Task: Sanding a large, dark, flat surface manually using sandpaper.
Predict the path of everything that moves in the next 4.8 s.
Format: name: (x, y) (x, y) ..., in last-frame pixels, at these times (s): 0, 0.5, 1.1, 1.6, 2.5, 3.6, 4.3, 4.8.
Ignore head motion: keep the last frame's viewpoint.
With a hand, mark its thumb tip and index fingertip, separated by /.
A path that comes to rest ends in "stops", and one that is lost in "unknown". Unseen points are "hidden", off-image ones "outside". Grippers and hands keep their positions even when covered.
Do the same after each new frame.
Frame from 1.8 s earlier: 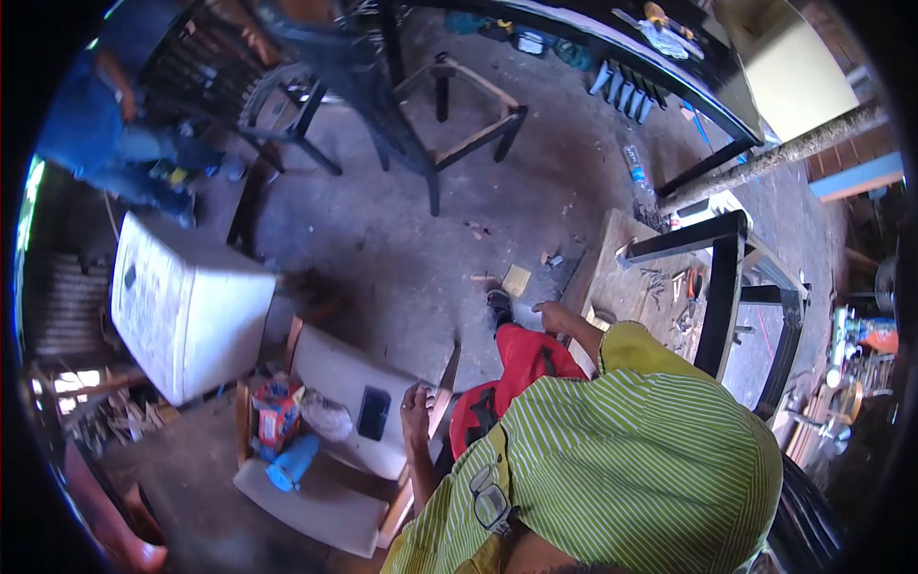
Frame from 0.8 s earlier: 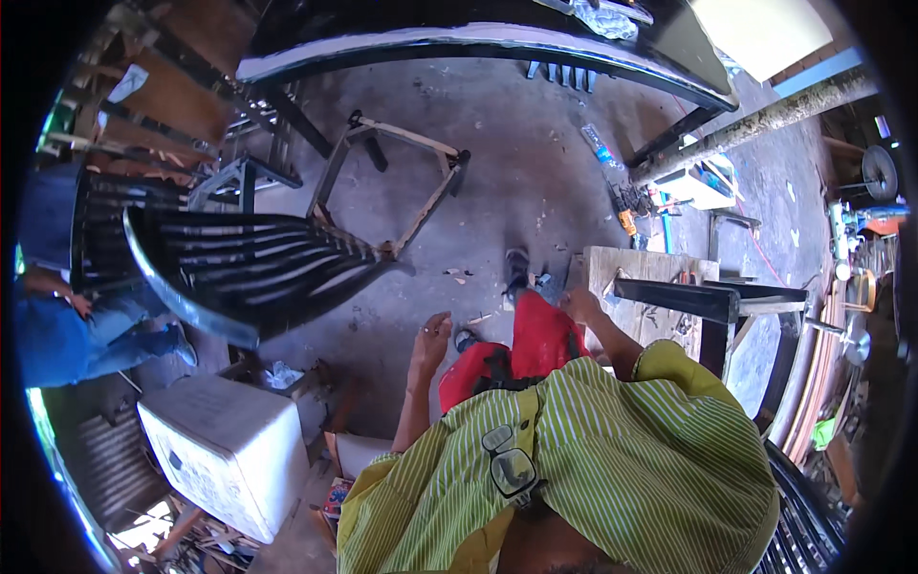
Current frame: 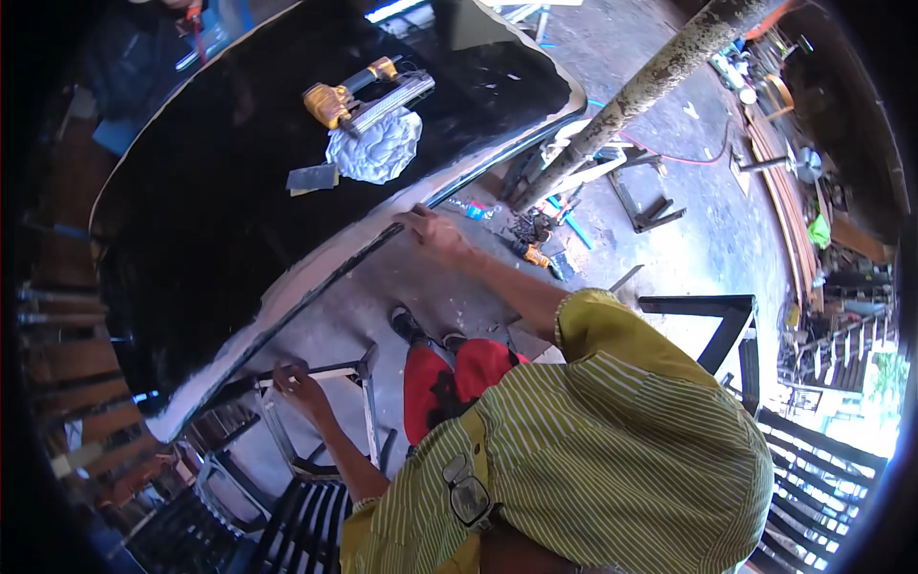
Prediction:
folded sandpaper sheet, grey with printed yellow backing: (313, 178) (313, 178) (303, 187) (296, 187) hidden hidden hidden hidden
left hand: (294, 369)/(279, 360) (323, 274)/(287, 271) (323, 268)/(289, 283) (364, 246)/(329, 258) (247, 330)/(240, 358) (248, 341)/(240, 352) (236, 347)/(230, 372) (262, 355)/(241, 352)
right hand: (420, 236)/(401, 218) (347, 179)/(328, 166) (322, 196)/(306, 185) (316, 180)/(288, 183) (344, 251)/(321, 263) (344, 274)/(314, 272) (337, 283)/(309, 274) (410, 229)/(384, 205)

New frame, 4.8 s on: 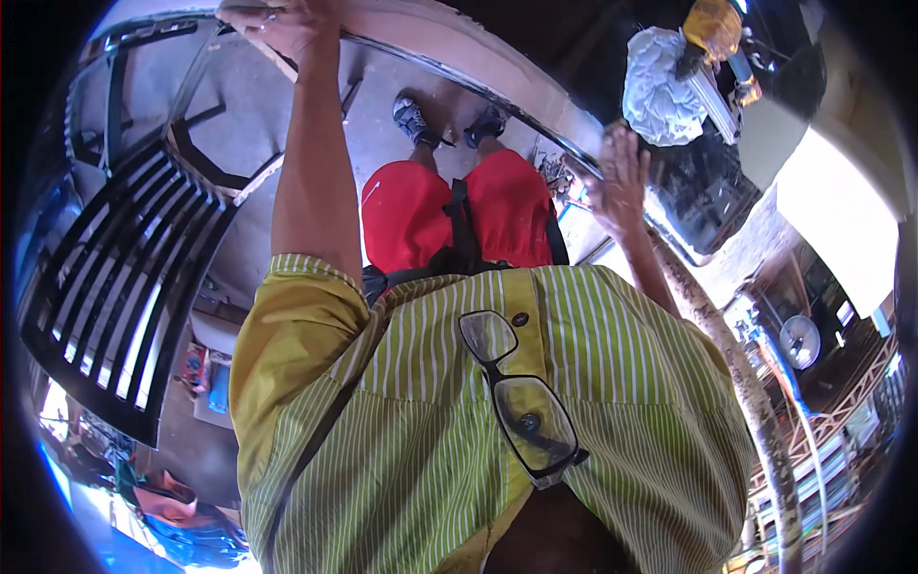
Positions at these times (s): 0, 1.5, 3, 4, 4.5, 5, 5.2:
folded sandpaper sheet, grey with printed yellow backing: hidden hidden hidden hidden (572, 97) (492, 39) (629, 155)
left hand: (278, 12)/outside (471, 23)/outside (354, 44)/outside (337, 71)/(349, 9) (328, 70)/(344, 8) (351, 57)/outside (358, 58)/outside
right hand: (580, 174)/(602, 126) (583, 181)/(621, 164) (520, 120)/(562, 97) (556, 160)/(589, 125) (527, 135)/(553, 97) (463, 90)/(487, 50) (589, 177)/(616, 153)

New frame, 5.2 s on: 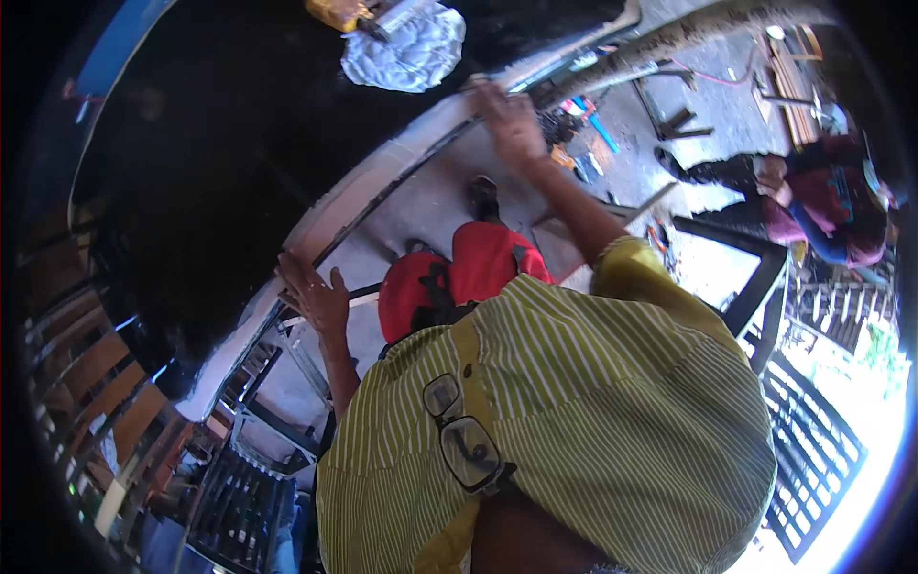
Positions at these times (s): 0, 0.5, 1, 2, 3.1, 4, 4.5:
folded sandpaper sheet, grey with printed yellow backing: (476, 83) (486, 65) (497, 46) (528, 62) (540, 74) (498, 68) (421, 181)
left hand: (332, 271)/(294, 250) (392, 326)/(369, 311) (361, 239)/(327, 226) (325, 223)/(289, 237) (271, 323)/(268, 334) (326, 254)/(338, 240) (420, 211)/(429, 201)
right hand: (494, 123)/(472, 95) (632, 70)/(628, 52) (528, 77)/(498, 52) (539, 78)/(517, 55) (548, 81)/(536, 63) (513, 57)/(488, 67) (445, 167)/(421, 148)

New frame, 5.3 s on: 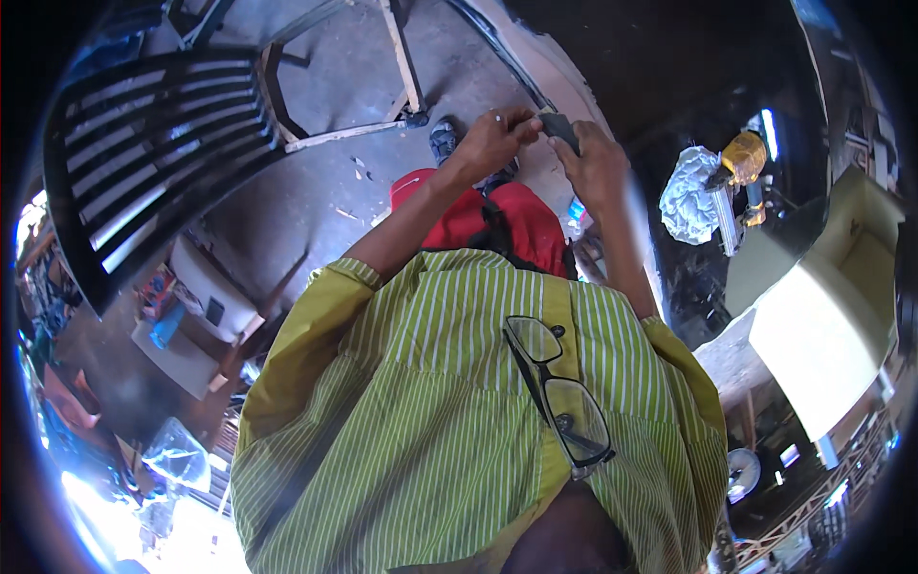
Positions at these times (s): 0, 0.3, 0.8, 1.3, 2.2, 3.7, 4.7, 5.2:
folded sandpaper sheet, grey with printed yellow backing: (559, 132) (569, 125) (559, 107) (507, 58) (560, 96) (495, 84) (554, 101) (513, 126)
left hand: (538, 125)/(536, 128) (540, 112)/(526, 109) (548, 108)/(536, 111) (506, 66)/(489, 73) (492, 9)/outside (470, 82)/(473, 70) (518, 106)/(522, 99) (505, 116)/(513, 108)
right hand: (556, 141)/(575, 134) (571, 135)/(578, 127) (558, 120)/(569, 112) (515, 75)/(519, 64) (566, 106)/(573, 91) (489, 80)/(519, 59) (580, 116)/(611, 77) (545, 141)/(537, 119)

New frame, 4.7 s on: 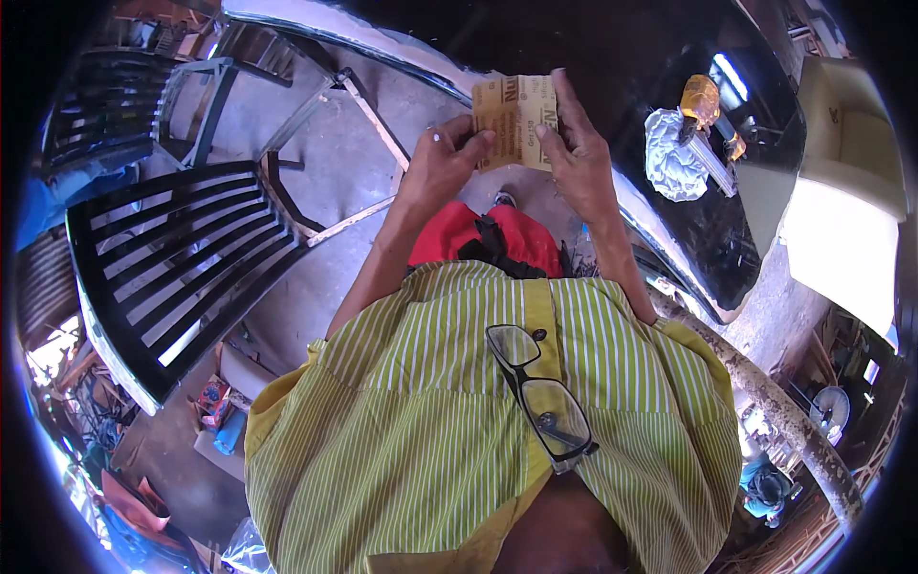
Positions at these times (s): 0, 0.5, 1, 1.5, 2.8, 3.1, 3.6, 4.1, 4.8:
folded sandpaper sheet, grey with printed yellow backing: (516, 122) (493, 154) (459, 153) (528, 171) (546, 213) (513, 209) (496, 235) (534, 323) (602, 322)
dark sandpaper piece with yellow backing: hidden hidden hidden hidden (452, 426) (452, 426) (452, 426) (527, 372) (605, 348)
left hand: (490, 137)/(492, 131) (483, 147)/(487, 140) (459, 160)/(463, 154) (534, 177)/(529, 166) (553, 215)/(556, 204) (520, 213)/(522, 198) (504, 237)/(502, 224) (533, 323)/(526, 314) (584, 316)/(583, 327)
right hand: (540, 124)/(551, 83) (523, 157)/(510, 143) (491, 161)/(486, 151) (556, 195)/(540, 196) (432, 318)/(428, 318) (416, 364)/(415, 376) (421, 415)/(416, 423) (488, 352)/(493, 360) (576, 343)/(587, 347)

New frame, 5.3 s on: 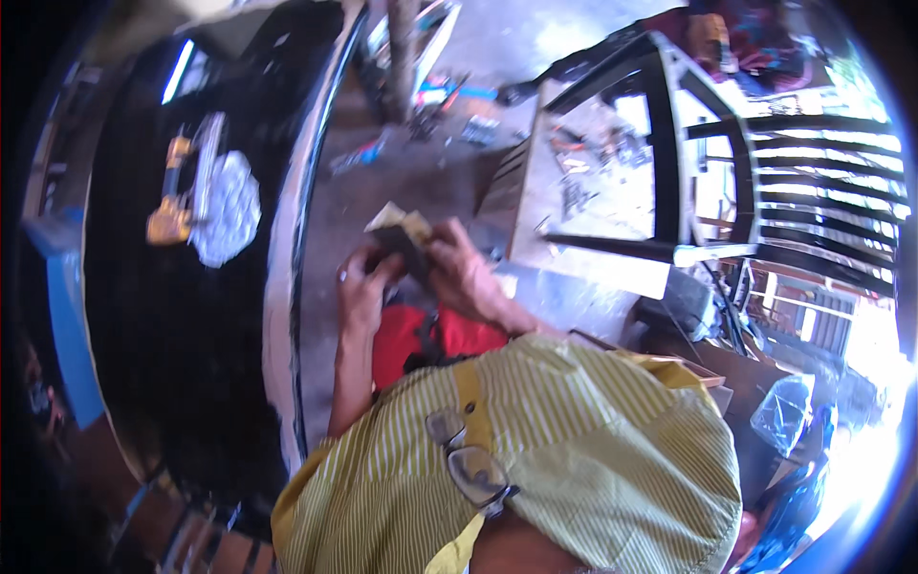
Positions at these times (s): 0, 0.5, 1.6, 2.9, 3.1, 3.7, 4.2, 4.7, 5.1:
folded sandpaper sheet, grey with printed yellow backing: (390, 220) (390, 202) (389, 201) (311, 229) (282, 227) (238, 242) (289, 377) (292, 398) (294, 396)
dark sandpaper piece with yellow backing: (403, 247) (410, 239) (404, 241) (312, 245) (282, 243) (251, 249) (288, 378) (292, 395) (294, 394)
left hand: (398, 256)/(394, 252) (382, 228)/(377, 202) (376, 227)/(370, 204) (318, 264)/(320, 250) (297, 267)/(294, 259) (261, 269)/(258, 273) (253, 452)/(248, 452) (251, 438)/(246, 449) (251, 439)/(245, 449)
right hand: (434, 266)/(426, 252) (428, 253)/(424, 236) (421, 241)/(415, 231) (326, 249)/(333, 238) (293, 249)/(303, 237) (240, 257)/(246, 251) (294, 376)/(283, 368) (297, 396)/(286, 393) (301, 393)/(291, 389)

